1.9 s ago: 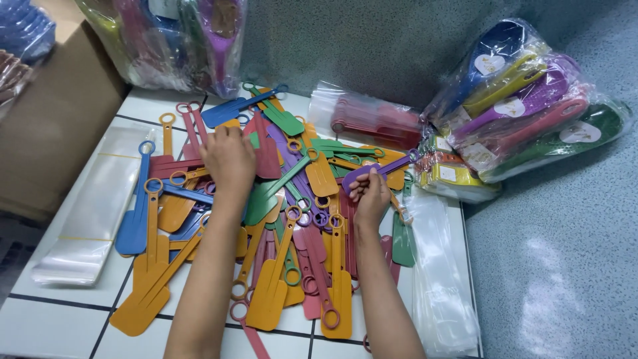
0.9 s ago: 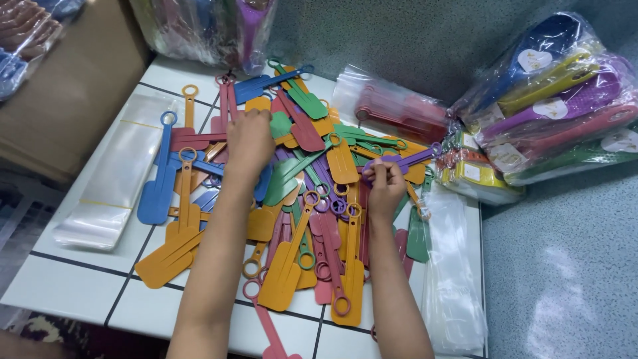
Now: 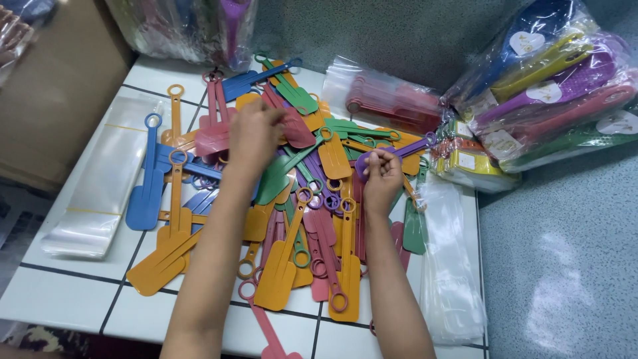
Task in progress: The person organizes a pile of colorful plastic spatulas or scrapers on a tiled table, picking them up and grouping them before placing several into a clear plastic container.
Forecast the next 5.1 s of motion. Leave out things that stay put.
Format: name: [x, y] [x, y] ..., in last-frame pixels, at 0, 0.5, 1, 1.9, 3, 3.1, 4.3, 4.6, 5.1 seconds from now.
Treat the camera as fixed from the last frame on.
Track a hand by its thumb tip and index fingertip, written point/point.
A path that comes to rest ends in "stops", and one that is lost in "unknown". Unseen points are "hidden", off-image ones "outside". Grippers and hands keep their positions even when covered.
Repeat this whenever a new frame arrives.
dark red plastic spatula: [231, 134] [306, 154] [337, 135] [338, 146] [346, 145] [346, 143] [355, 145] [364, 147] [354, 144]
left hand: [281, 130]/[282, 118] [351, 162]/[356, 149] [355, 161]/[366, 147] [342, 142]/[295, 113] [348, 149]/[302, 110] [336, 139]/[300, 111] [305, 130]/[314, 125] [317, 132]/[324, 127] [313, 130]/[315, 118]
right hand: [376, 153]/[373, 153] [371, 155]/[363, 156] [396, 154]/[386, 152] [403, 155]/[389, 152] [408, 158]/[395, 156] [409, 159]/[396, 156] [395, 155]/[411, 150] [375, 149]/[423, 152] [388, 150]/[409, 155]

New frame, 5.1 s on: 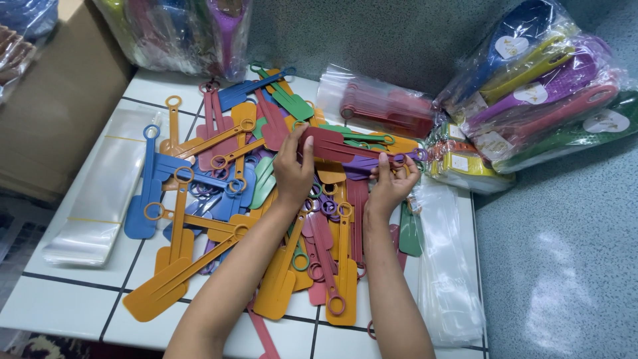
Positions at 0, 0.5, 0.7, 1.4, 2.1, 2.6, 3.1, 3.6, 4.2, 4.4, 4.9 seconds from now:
dark red plastic spatula: [348, 150] [342, 147] [344, 145] [358, 147] [321, 138] [318, 138] [328, 139] [350, 141] [356, 145] [354, 145] [326, 143]
left hand: [307, 137]/[309, 125] [306, 138]/[301, 120] [308, 138]/[305, 119] [332, 150]/[328, 128] [329, 145]/[255, 113] [306, 132]/[262, 115] [282, 133]/[279, 116] [307, 138]/[305, 118] [325, 151]/[327, 131] [331, 151]/[324, 132] [327, 142]/[287, 116]
right hand: [383, 154]/[404, 158] [399, 161]/[399, 159] [401, 164]/[401, 158] [382, 152]/[414, 158] [375, 157]/[377, 154] [374, 160]/[376, 155] [387, 159]/[388, 153] [378, 156]/[414, 154] [363, 152]/[405, 156] [372, 152]/[407, 156] [380, 158]/[384, 154]

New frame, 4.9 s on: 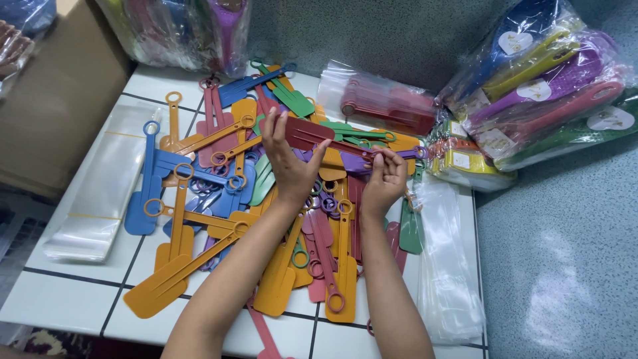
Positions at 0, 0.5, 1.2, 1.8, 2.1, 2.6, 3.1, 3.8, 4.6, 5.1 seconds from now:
dark red plastic spatula: [327, 140] [328, 140] [338, 136] [338, 137] [341, 139] [340, 138] [340, 140] [354, 143] [338, 137] [316, 134]
left hand: [327, 139]/[287, 112] [295, 131]/[281, 114] [336, 146]/[339, 125] [334, 144]/[315, 112] [343, 148]/[284, 108] [305, 131]/[296, 115] [286, 131]/[291, 118] [331, 144]/[314, 129] [342, 150]/[285, 110] [332, 138]/[255, 112]
right hand: [381, 155]/[385, 152] [385, 156]/[387, 152] [393, 158]/[395, 153] [395, 159]/[396, 154] [396, 160]/[398, 156] [396, 158]/[398, 155] [400, 161]/[398, 154] [374, 149]/[410, 155] [390, 155]/[394, 155] [376, 158]/[378, 150]

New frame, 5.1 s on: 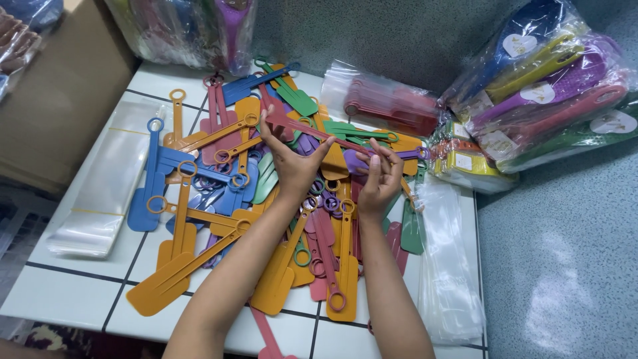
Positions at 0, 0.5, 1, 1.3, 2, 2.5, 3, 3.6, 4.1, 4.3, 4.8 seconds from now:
dark red plastic spatula: [319, 134] [321, 134] [332, 137] [334, 134] [333, 136] [341, 133] [339, 140] [347, 160] [348, 179] [348, 184] [353, 165]
left hand: [334, 138]/[258, 110] [311, 130]/[272, 110] [285, 133]/[289, 112] [302, 132]/[287, 106] [311, 135]/[291, 136] [314, 136]/[299, 147] [320, 136]/[302, 128] [344, 156]/[321, 134] [355, 181]/[338, 145] [355, 188]/[343, 150] [347, 166]/[328, 133]
right hand: [378, 158]/[380, 150] [384, 158]/[384, 150] [387, 160]/[391, 148] [386, 158]/[396, 145] [378, 155]/[386, 151] [378, 154]/[384, 156] [384, 157]/[393, 155] [400, 161]/[394, 165] [402, 164]/[392, 178] [401, 164]/[392, 181] [383, 171]/[393, 160]

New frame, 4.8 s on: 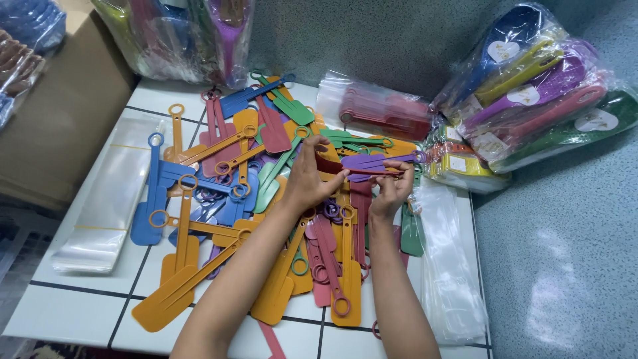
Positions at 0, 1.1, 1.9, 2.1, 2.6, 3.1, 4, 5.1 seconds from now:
dark red plastic spatula: [351, 171] [354, 141] [354, 155] [351, 162] [348, 177] [339, 155] stops
left hand: [345, 172]/[326, 140] [338, 158]/[317, 122] [354, 173]/[323, 128] [355, 180]/[326, 133] [356, 187]/[329, 141] [344, 155]/[318, 129] [325, 156]/[326, 155] [325, 159]/[328, 154]
right hand: [380, 176]/[390, 165] [381, 162]/[383, 158] [391, 167]/[388, 169] [399, 168]/[392, 173] [392, 169]/[386, 179] [370, 169]/[377, 168] [370, 169]/[379, 154] [376, 186]/[384, 157]

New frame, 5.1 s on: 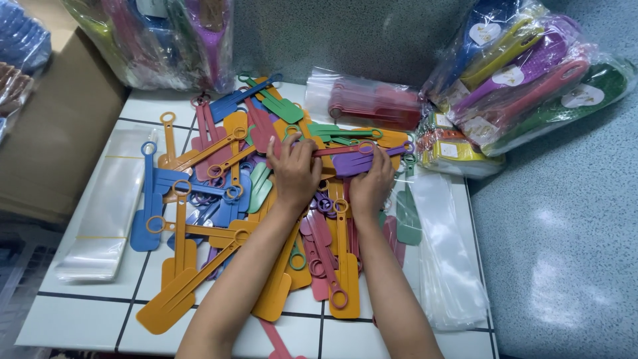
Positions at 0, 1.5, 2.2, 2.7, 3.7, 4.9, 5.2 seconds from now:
dark red plastic spatula: [325, 152] [330, 167] [318, 178] [315, 178] [314, 175] [299, 151] [301, 153]
purple plastic spatula: [369, 159] [368, 153] [361, 147] stops
left hand: [314, 155]/[317, 150] [330, 170]/[336, 165] [331, 156]/[333, 152] [324, 154]/[321, 153] [325, 153]/[315, 138] [315, 145]/[313, 139] [320, 148]/[317, 150]
right hand: [368, 178]/[374, 149] [372, 174]/[385, 143] [341, 159]/[341, 157] [336, 156]/[338, 157] [397, 160]/[389, 158] [362, 152]/[357, 150] [362, 152]/[360, 154]

